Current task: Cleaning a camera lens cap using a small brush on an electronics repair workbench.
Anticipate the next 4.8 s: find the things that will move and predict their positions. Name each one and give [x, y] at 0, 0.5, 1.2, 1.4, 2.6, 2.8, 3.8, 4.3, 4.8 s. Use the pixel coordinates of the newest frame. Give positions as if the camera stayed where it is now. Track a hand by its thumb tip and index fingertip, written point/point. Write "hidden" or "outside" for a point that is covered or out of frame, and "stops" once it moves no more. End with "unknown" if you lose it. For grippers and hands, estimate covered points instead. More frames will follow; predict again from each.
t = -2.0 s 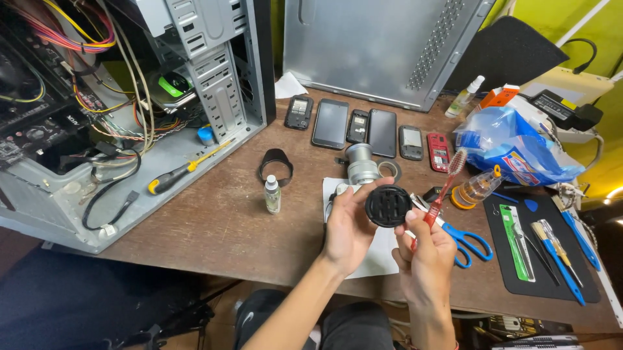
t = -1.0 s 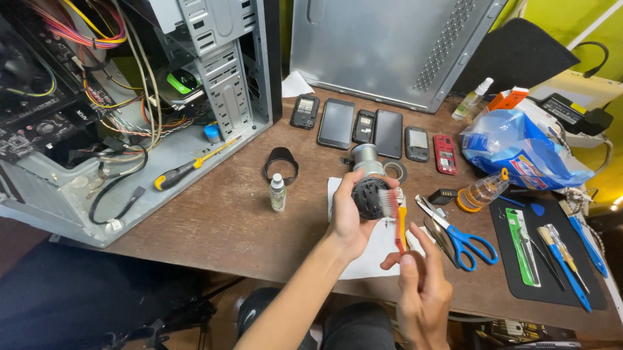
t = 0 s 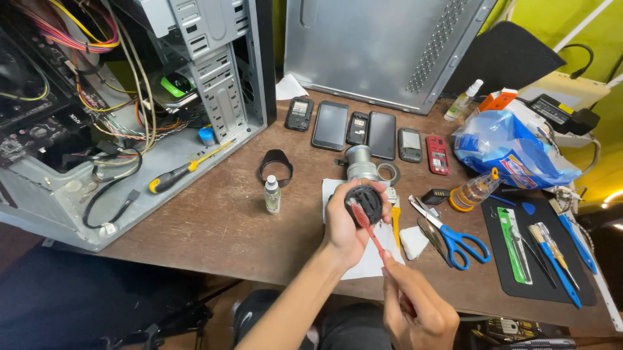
red toothbrush: [381, 253] [378, 252] [384, 256] [381, 251] [389, 246] [393, 252] [375, 249] [391, 239] [396, 252]
right hand: [387, 270]/[383, 260] [384, 268]/[379, 255] [394, 273]/[388, 264] [390, 269]/[385, 256] [393, 265]/[392, 255] [395, 264]/[394, 250] [381, 267]/[379, 254] [394, 259]/[394, 240] [398, 274]/[397, 253]

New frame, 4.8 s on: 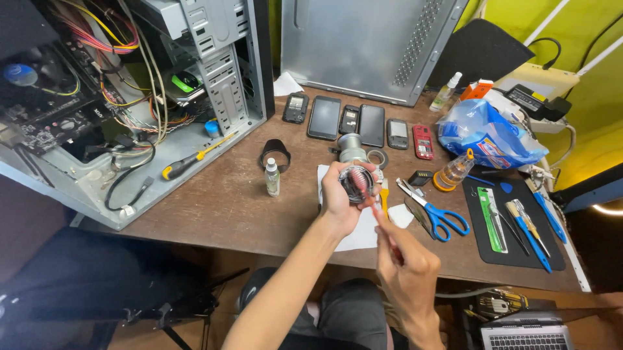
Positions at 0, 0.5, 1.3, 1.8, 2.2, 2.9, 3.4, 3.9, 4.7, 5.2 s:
round black lens cap: [356, 184] [355, 185] [358, 183] [358, 186] [353, 185] [364, 198] [363, 201] [347, 190] [359, 195] [357, 195]
red toothbrush: [378, 216] [388, 232] [385, 237] [401, 227] [381, 246] [394, 222] [394, 225] [385, 249] [390, 233] [385, 238]
left hand: [351, 166]/[371, 171] [348, 168]/[372, 172] [351, 164]/[370, 168] [347, 165]/[367, 171] [342, 165]/[363, 172] [355, 175]/[377, 184] [353, 176]/[378, 187] [337, 167]/[361, 176] [352, 170]/[372, 181] [350, 172]/[370, 184]
right hand: [379, 234]/[378, 215] [392, 252]/[392, 233] [390, 257]/[388, 243] [403, 241]/[403, 229] [389, 265]/[385, 247] [400, 238]/[396, 226] [401, 246]/[397, 231] [390, 265]/[387, 250] [396, 252]/[392, 237] [390, 260]/[387, 246]

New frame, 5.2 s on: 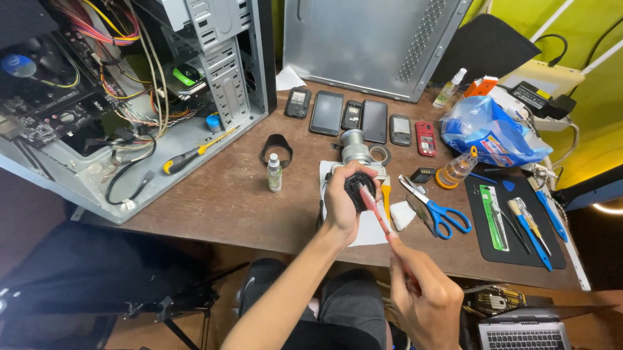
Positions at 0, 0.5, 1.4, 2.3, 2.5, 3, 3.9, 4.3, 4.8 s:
round black lens cap: [360, 191] [369, 198] [364, 196] [368, 198] [373, 201] [367, 204] [358, 192] [359, 200] [358, 198]
red toothbrush: [388, 234] [385, 219] [386, 250] [388, 245] [395, 241] [410, 234] [386, 242] [389, 228] [407, 227]
left hand: [354, 167]/[374, 180] [360, 165]/[385, 186] [339, 158]/[381, 194] [347, 154]/[382, 200] [352, 156]/[390, 204] [346, 156]/[386, 202] [341, 158]/[379, 185] [339, 163]/[381, 193] [352, 176]/[374, 188]
right hand: [394, 256]/[391, 242] [390, 239]/[388, 223] [394, 267]/[387, 250] [392, 263]/[388, 248] [404, 259]/[397, 241] [415, 253]/[413, 235] [392, 258]/[389, 247] [395, 249]/[393, 235] [412, 246]/[413, 228]

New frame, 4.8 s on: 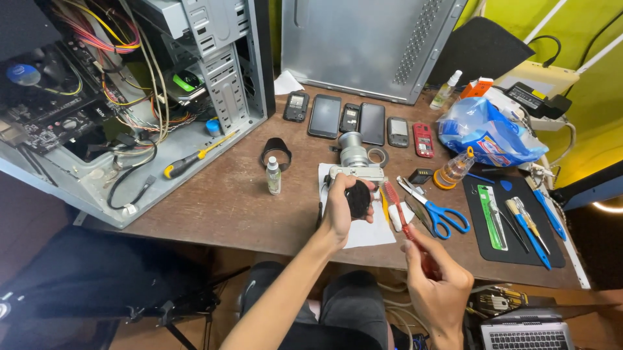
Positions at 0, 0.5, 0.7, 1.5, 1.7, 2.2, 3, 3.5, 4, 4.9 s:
round black lens cap: [357, 199] [355, 190] [357, 196] [363, 205] [361, 205] [368, 213] [367, 208] [360, 212] [359, 213] [356, 215]
red toothbrush: [406, 227] [405, 231] [402, 232] [407, 233] [404, 235] [403, 201] [396, 210] [385, 215] [391, 214] [396, 216]
left hand: [351, 178]/[373, 189] [367, 202]/[357, 164] [371, 208]/[357, 167] [380, 215]/[360, 173] [377, 216]/[360, 172] [372, 236]/[386, 173] [368, 233]/[365, 191] [361, 228]/[367, 193] [361, 235]/[367, 190] [361, 233]/[358, 197]
right hand: [411, 246]/[412, 228] [408, 248]/[410, 230] [406, 249]/[408, 231] [418, 252]/[411, 233] [414, 253]/[408, 236] [391, 216]/[383, 220] [378, 220]/[378, 228] [367, 227]/[369, 229] [372, 224]/[368, 224] [379, 227]/[372, 222]

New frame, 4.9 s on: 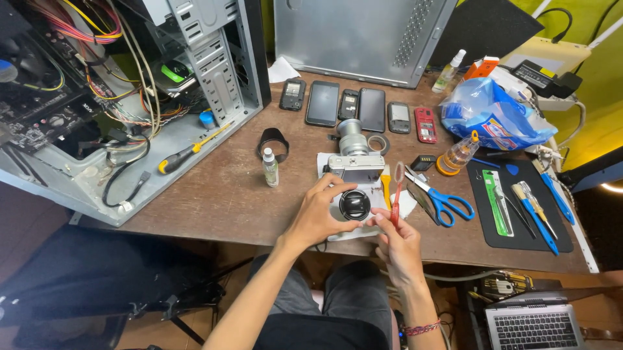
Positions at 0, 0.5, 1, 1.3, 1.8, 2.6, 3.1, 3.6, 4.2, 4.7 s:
red toothbrush: [396, 204] [397, 206] [366, 211] [337, 198] [314, 187] [299, 168] [318, 161] [343, 169] [347, 174] [336, 178]
black petal lens hood: [273, 145] [273, 145] [273, 145] [273, 145] [273, 145] [270, 145] [248, 150] [309, 185] [316, 188] [311, 203]
left hand: [360, 223]/[356, 186] [351, 221]/[340, 189] [335, 230]/[335, 203] [314, 208]/[318, 202] [259, 189]/[260, 182] [267, 160]/[260, 129] [218, 148]/[256, 148] [286, 170]/[308, 195] [273, 159]/[271, 149] [269, 157]/[282, 165]
right hand: [378, 216]/[371, 211] [379, 223]/[375, 215] [354, 225]/[350, 217] [335, 214]/[334, 202] [319, 202]/[317, 191] [286, 190]/[296, 173] [298, 182]/[309, 181] [326, 186]/[322, 181] [333, 190]/[327, 184] [326, 193]/[318, 191]

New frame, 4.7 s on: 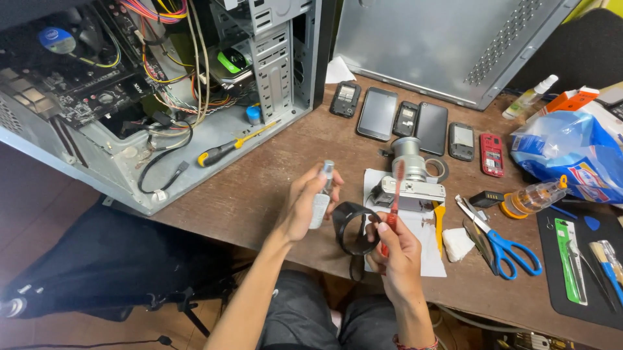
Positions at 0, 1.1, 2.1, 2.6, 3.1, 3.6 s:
red toothbrush: [394, 209] [368, 214] [366, 215] [363, 214] [353, 211] [365, 205]
black petal lens hood: [356, 228] [339, 254] [338, 251] [339, 250] [333, 248] [334, 239]
small clear spray bottle: [321, 197] hidden [333, 182] [330, 184] [323, 183] [318, 180]
left hand: [327, 176]/[339, 186] [351, 168]/[346, 210] [346, 166]/[335, 208] [344, 168]/[322, 204] [336, 168]/[315, 203] [313, 162]/[324, 191]
right hand: [381, 225]/[370, 220] [359, 239]/[353, 244] [355, 238]/[349, 239] [351, 237]/[352, 246] [343, 235]/[346, 247] [352, 225]/[347, 232]

